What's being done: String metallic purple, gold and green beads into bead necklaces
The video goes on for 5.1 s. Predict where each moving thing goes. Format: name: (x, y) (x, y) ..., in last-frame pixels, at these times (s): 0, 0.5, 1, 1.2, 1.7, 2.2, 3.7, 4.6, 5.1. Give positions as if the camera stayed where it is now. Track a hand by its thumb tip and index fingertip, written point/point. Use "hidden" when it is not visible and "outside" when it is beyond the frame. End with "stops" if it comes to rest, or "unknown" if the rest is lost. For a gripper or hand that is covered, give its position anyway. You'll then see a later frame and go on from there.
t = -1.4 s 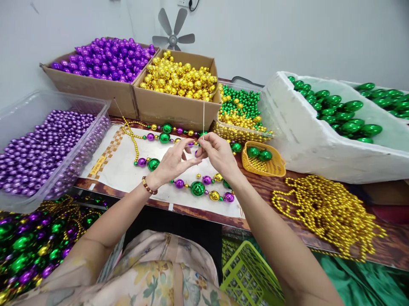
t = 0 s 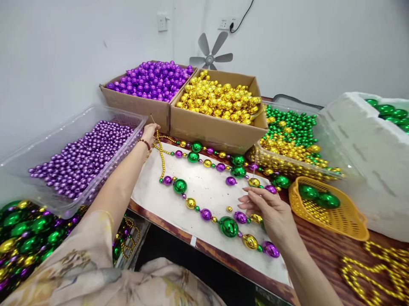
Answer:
long beading needle: (254, 173) (256, 165) (278, 162) (298, 149) outside hidden outside (342, 255) (330, 232)
partly strung bead necklace: (228, 226) (233, 229) (231, 236) stops
large green bead: (308, 193) (308, 193) (308, 193) hidden hidden hidden hidden hidden (315, 199)
left hand: (159, 125)/(160, 126) (139, 155)/(141, 158) (191, 180)/(193, 172) (243, 218)/(247, 208) (252, 221)/(251, 222) (255, 218)/(249, 218) (235, 209)/(237, 209) (319, 205)/(324, 194) (318, 207)/(314, 186)
right hand: (248, 191)/(245, 190) (255, 192)/(252, 190) (283, 189)/(281, 196) (300, 182)/(299, 192) outside unknown

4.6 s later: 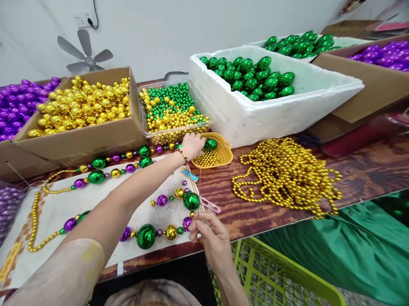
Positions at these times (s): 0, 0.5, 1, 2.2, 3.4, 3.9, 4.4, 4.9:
long beading needle: (199, 191) (185, 180) (155, 201) (154, 202) (190, 170) (164, 184) (163, 187) (168, 167)
large green bead: hidden (169, 161) (130, 167) (138, 189) (194, 193) (176, 199) (177, 202) (183, 183)
small light purple bead: hidden hidden hidden hidden hidden (138, 174) (136, 176) (139, 163)
left hand: (203, 153)/(203, 143) (171, 167)/(169, 149) (125, 161)/(134, 161) (138, 193)/(138, 174) (171, 173)/(175, 174) (138, 171)/(145, 167) (137, 174)/(142, 170) (144, 160)/(149, 150)
right hand: (196, 219)/(194, 218) (183, 214)/(182, 210) (163, 221)/(160, 222) (157, 208)/(154, 207) (191, 208)/(194, 211) (181, 212)/(182, 215) (183, 214)/(183, 218) (188, 197)/(188, 202)

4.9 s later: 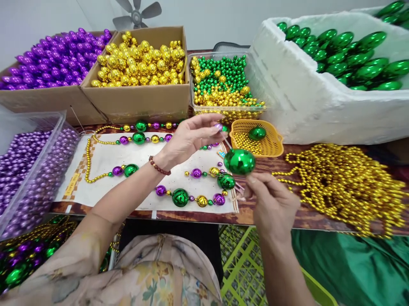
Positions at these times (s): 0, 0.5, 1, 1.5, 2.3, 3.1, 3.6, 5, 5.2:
long beading needle: (228, 142) (172, 67) (197, 103) (216, 130) (321, 49) (235, 154) (228, 150) (185, 158) (184, 159)
large green bead: (239, 162) (186, 109) (173, 149) (178, 165) (190, 177) stops
small light purple bead: (219, 128) (182, 90) hidden hidden hidden (185, 172) stops
left hand: (218, 127)/(223, 119) (184, 68)/(195, 79) (187, 133)/(184, 142) (193, 151)/(189, 160) (183, 157)/(185, 159) (214, 101)/(212, 105) (217, 98)/(220, 85) (165, 131)/(168, 128) (165, 131)/(168, 128)
right hand: (246, 175)/(244, 179) (187, 126)/(186, 130) (185, 128)/(186, 130) (199, 137)/(202, 142) (263, 113)/(259, 119) (230, 160)/(224, 156) (221, 166)/(215, 164) (195, 178)/(190, 176) (195, 179)/(189, 177)

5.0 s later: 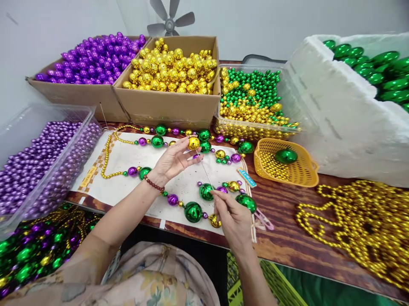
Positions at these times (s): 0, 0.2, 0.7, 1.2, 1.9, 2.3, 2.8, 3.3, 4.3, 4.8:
long beading needle: (205, 172) (204, 172) (203, 176) (206, 182) (242, 174) (228, 171) (210, 174) (208, 174) (225, 155) (235, 145)
medium gold bead: (194, 143) (193, 143) (196, 154) (202, 169) (240, 188) (231, 185) (217, 188) (214, 186) (223, 171) (229, 164)
small green bead: hidden hidden hidden hidden hidden (215, 154) (197, 151) (204, 160) (223, 157) (231, 155)
left hand: (190, 140)/(193, 138) (190, 140)/(193, 138) (193, 152)/(195, 144) (199, 166)/(202, 159) (220, 165)/(226, 167) (217, 156)/(219, 153) (197, 149)/(200, 148) (205, 158)/(208, 156) (100, 75)/(98, 76) (114, 88)/(113, 88)
right hand: (215, 196)/(208, 192) (214, 196)/(207, 192) (209, 193)/(203, 191) (207, 190)/(200, 187) (238, 197)/(235, 200) (232, 197)/(229, 196) (222, 200)/(217, 198) (218, 196)/(214, 196) unknown

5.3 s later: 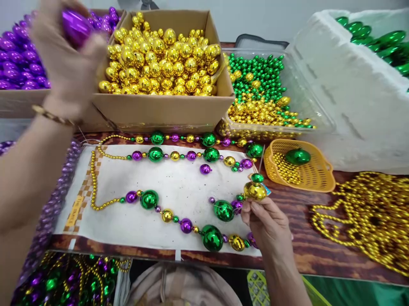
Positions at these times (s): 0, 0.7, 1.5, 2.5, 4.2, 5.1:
long beading needle: (261, 163) (253, 189) (232, 193) (217, 192) (256, 202) (244, 187)
medium gold bead: (255, 190) (255, 215) (242, 220) (234, 222) (262, 214) (252, 204)
small green bead: (257, 178) (253, 200) (237, 204) (226, 207) (258, 205) (246, 190)
medium purple bead: (77, 27) (193, 173) (216, 183) (213, 175) (255, 191) (241, 175)
left hand: (100, 35)/(97, 27) (198, 181)/(196, 172) (217, 181)/(218, 176) (210, 167)/(211, 172) (249, 118)/(254, 118) (238, 147)/(241, 146)
right hand: (250, 203)/(250, 205) (257, 231)/(252, 231) (248, 237)/(242, 233) (243, 237)/(238, 237) (269, 223)/(255, 224) (257, 216)/(252, 219)

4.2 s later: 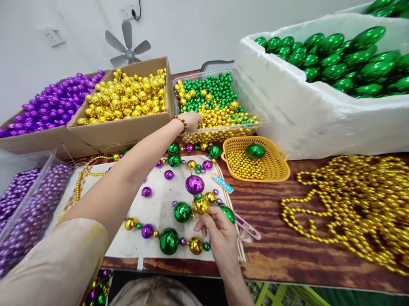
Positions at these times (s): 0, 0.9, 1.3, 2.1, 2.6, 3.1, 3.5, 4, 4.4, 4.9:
long beading needle: (196, 194) (181, 181) (176, 185) (180, 178) (186, 154) (183, 163) (205, 136) (189, 130) (184, 147) (167, 123)
medium gold bead: (201, 205) (189, 195) (186, 200) (187, 186) (172, 180) (168, 190) (181, 180) (153, 200) (153, 196) (153, 206)
small green bead: (197, 196) (182, 183) (177, 187) (178, 174) (174, 170) hidden hidden hidden hidden hidden
medium purple bead: (195, 184) (177, 171) (172, 177) (170, 166) (177, 161) (177, 174) (195, 157) (161, 173) (157, 187) (155, 197)
small gold bead: hidden (161, 151) (155, 159) (162, 156) (173, 161) (183, 166) hidden hidden hidden hidden
left hand: (199, 125)/(200, 124) (159, 147)/(163, 146) (155, 155)/(158, 153) (161, 152)/(166, 153) (181, 144)/(184, 148) (183, 162)/(184, 165) (198, 133)/(203, 147) (174, 156)/(173, 161) (167, 173)/(167, 177) (160, 186)/(164, 186)
right hand: (202, 211)/(198, 216) (189, 204)/(191, 210) (187, 209)/(187, 216) (187, 193)/(190, 197) (188, 161)/(189, 160) (177, 159)/(183, 160) (193, 125)/(202, 136) (186, 116)/(190, 127) (172, 144)/(179, 150) (159, 143)/(171, 154)

